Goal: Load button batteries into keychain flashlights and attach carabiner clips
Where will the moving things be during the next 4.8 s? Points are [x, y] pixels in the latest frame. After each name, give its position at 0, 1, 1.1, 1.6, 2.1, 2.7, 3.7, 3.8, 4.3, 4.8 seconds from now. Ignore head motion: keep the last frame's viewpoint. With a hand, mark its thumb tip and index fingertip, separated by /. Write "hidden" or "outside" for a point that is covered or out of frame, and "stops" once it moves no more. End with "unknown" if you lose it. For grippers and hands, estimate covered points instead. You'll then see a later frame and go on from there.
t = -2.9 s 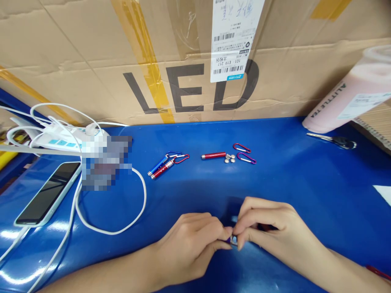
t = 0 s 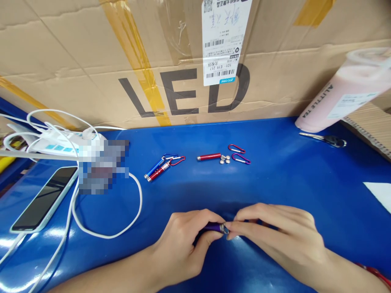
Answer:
purple keychain flashlight: [216, 228] [226, 238] [227, 238] [227, 232] [225, 235] [222, 234] [218, 237] [219, 237] [224, 236] [216, 226]
left hand: [218, 228]/[228, 232] [219, 231]/[220, 247] [219, 232]/[222, 248] [219, 228]/[231, 232] [211, 230]/[222, 245] [206, 231]/[221, 251] [217, 236]/[227, 243] [218, 237]/[227, 243] [218, 238]/[226, 243] [219, 229]/[225, 219]
right hand: [244, 223]/[232, 232] [227, 225]/[228, 243] [228, 226]/[229, 242] [230, 223]/[233, 238] [228, 224]/[227, 238] [225, 223]/[229, 242] [222, 230]/[228, 239] [222, 228]/[227, 238] [219, 232]/[229, 238] [221, 225]/[225, 229]

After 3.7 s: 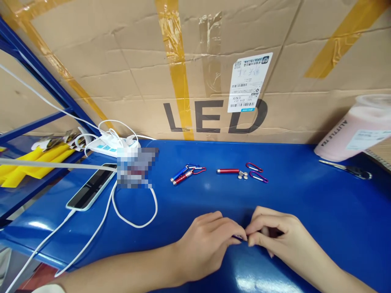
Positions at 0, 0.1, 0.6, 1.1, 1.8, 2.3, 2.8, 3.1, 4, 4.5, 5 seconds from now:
purple keychain flashlight: [238, 238] [239, 238] [244, 237] [236, 228] [241, 236] [241, 237] [242, 243] [243, 243] [243, 236] [238, 227] [237, 227]
left hand: [239, 234]/[248, 243] [240, 234]/[247, 242] [240, 236]/[246, 242] [240, 229]/[244, 223] [245, 232]/[243, 243] [246, 234]/[243, 243] [248, 237]/[243, 246] [248, 240]/[243, 248] [244, 237]/[251, 226] [239, 227]/[246, 228] [239, 230]/[246, 230]
right hand: [242, 234]/[247, 244] [242, 233]/[246, 242] [239, 234]/[247, 243] [241, 229]/[245, 234] [244, 239]/[249, 241] [243, 237]/[249, 244] [242, 239]/[255, 256] [247, 236]/[251, 257] [244, 231]/[258, 264] [250, 232]/[248, 224] [254, 226]/[248, 226]

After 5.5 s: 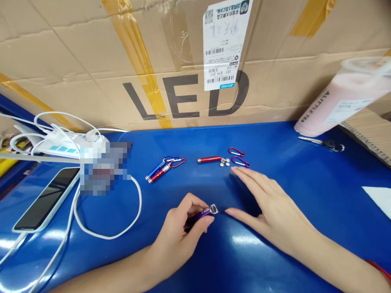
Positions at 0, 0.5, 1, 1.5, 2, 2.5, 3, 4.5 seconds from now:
purple keychain flashlight: [204, 213] [198, 209] [193, 212] [193, 213] [195, 212] [202, 219] [195, 218] [198, 220]
purple carabiner clip: [241, 162] [230, 191] [227, 204] [230, 216] [226, 218] [218, 231] [218, 230] [219, 234]
left hand: [210, 214]/[209, 217] [200, 206]/[203, 232] [209, 212]/[202, 228] [210, 213]/[200, 227] [211, 214]/[201, 224] [212, 221]/[203, 229] [211, 219]/[197, 230] [214, 226]/[202, 233]
right hand: [229, 207]/[232, 171] [230, 202]/[226, 187] [232, 205]/[222, 202] [227, 223]/[226, 214] [229, 220]/[230, 224] [234, 233]/[219, 234] [225, 232]/[218, 231] [223, 226]/[219, 234]

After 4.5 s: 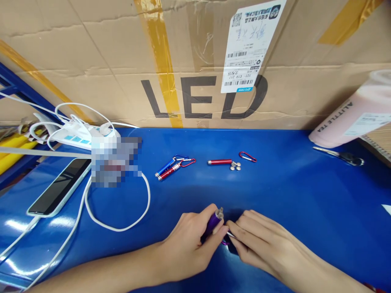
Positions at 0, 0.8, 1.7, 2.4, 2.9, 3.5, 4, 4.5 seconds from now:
purple keychain flashlight: [213, 221] [226, 230] [210, 206] [183, 191] [164, 181] [175, 174] stops
purple carabiner clip: [230, 238] [238, 219] [231, 210] [200, 174] [196, 166] stops
left hand: [226, 229]/[214, 235] [227, 234]/[221, 244] [211, 206]/[216, 206] [184, 176]/[188, 177] [195, 187]/[200, 181] [218, 216]/[231, 187] [220, 222]/[232, 189] [213, 212]/[226, 180]
right hand: [237, 231]/[230, 238] [248, 224]/[234, 214] [246, 215]/[229, 204] [253, 213]/[236, 206] unknown

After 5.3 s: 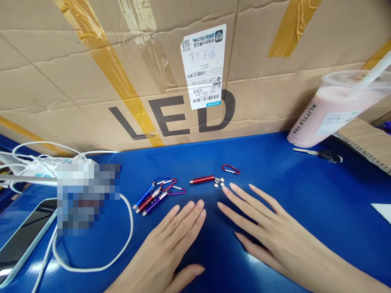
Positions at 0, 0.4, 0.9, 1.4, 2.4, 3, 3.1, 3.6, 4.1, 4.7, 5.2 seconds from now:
red keychain flashlight: [202, 180] [202, 180] [202, 180] [207, 186] [207, 251] [209, 261] [207, 261] [211, 264] stops
silver button battery: [222, 185] [222, 185] [222, 185] [222, 185] [223, 186] [226, 207] [227, 211] [231, 236] stops
left hand: [197, 254]/[208, 216] [197, 236]/[206, 203] [214, 236]/[218, 203] [203, 188]/[213, 178] [221, 252]/[219, 245] [211, 252]/[210, 261] [208, 251]/[204, 267] [212, 257]/[204, 271] [211, 256]/[204, 273] [209, 258]/[203, 280] [209, 256]/[202, 280]
right hand: [241, 226]/[216, 205] [240, 232]/[218, 209] [240, 232]/[223, 206] [240, 237]/[222, 210] [238, 229]/[219, 202] [240, 243]/[222, 232] [238, 238]/[223, 231] [238, 238]/[223, 230] [242, 235]/[226, 232] [240, 232]/[228, 231] [239, 234]/[227, 233]

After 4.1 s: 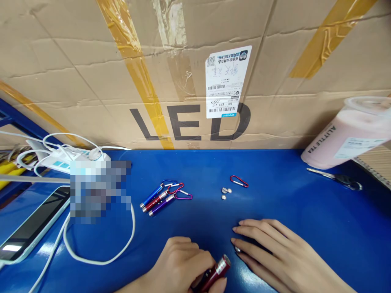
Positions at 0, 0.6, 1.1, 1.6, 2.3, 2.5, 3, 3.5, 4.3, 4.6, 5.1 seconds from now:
red keychain flashlight: [213, 275] [213, 276] [212, 276] [211, 276] [215, 254] [219, 260] [224, 263] [224, 263] [209, 252] [212, 259] [213, 266]
silver button battery: [237, 249] [238, 248] [238, 251] [238, 253] [242, 251] [242, 251] [236, 263] hidden hidden hidden hidden
silver button battery: [224, 197] [224, 197] [224, 197] [224, 197] [224, 197] [224, 197] [224, 197] [224, 197] [225, 215] [232, 250] [244, 257]
left hand: [214, 267]/[205, 282] [213, 268]/[205, 290] [213, 266]/[204, 289] [218, 269]/[211, 289] [221, 258]/[229, 250] [227, 262]/[232, 258] [229, 268]/[231, 260] [230, 267]/[230, 263] [215, 254]/[220, 255] [219, 262]/[223, 264] [221, 264]/[225, 265]
right hand: [249, 251]/[230, 244] [246, 247]/[233, 243] [245, 249]/[232, 246] [243, 255]/[234, 252] [246, 251]/[240, 252] [244, 252]/[241, 253] [239, 261]/[234, 268] [241, 263]/[236, 268] [232, 244]/[221, 224] [236, 259]/[225, 248] [242, 260]/[235, 248]

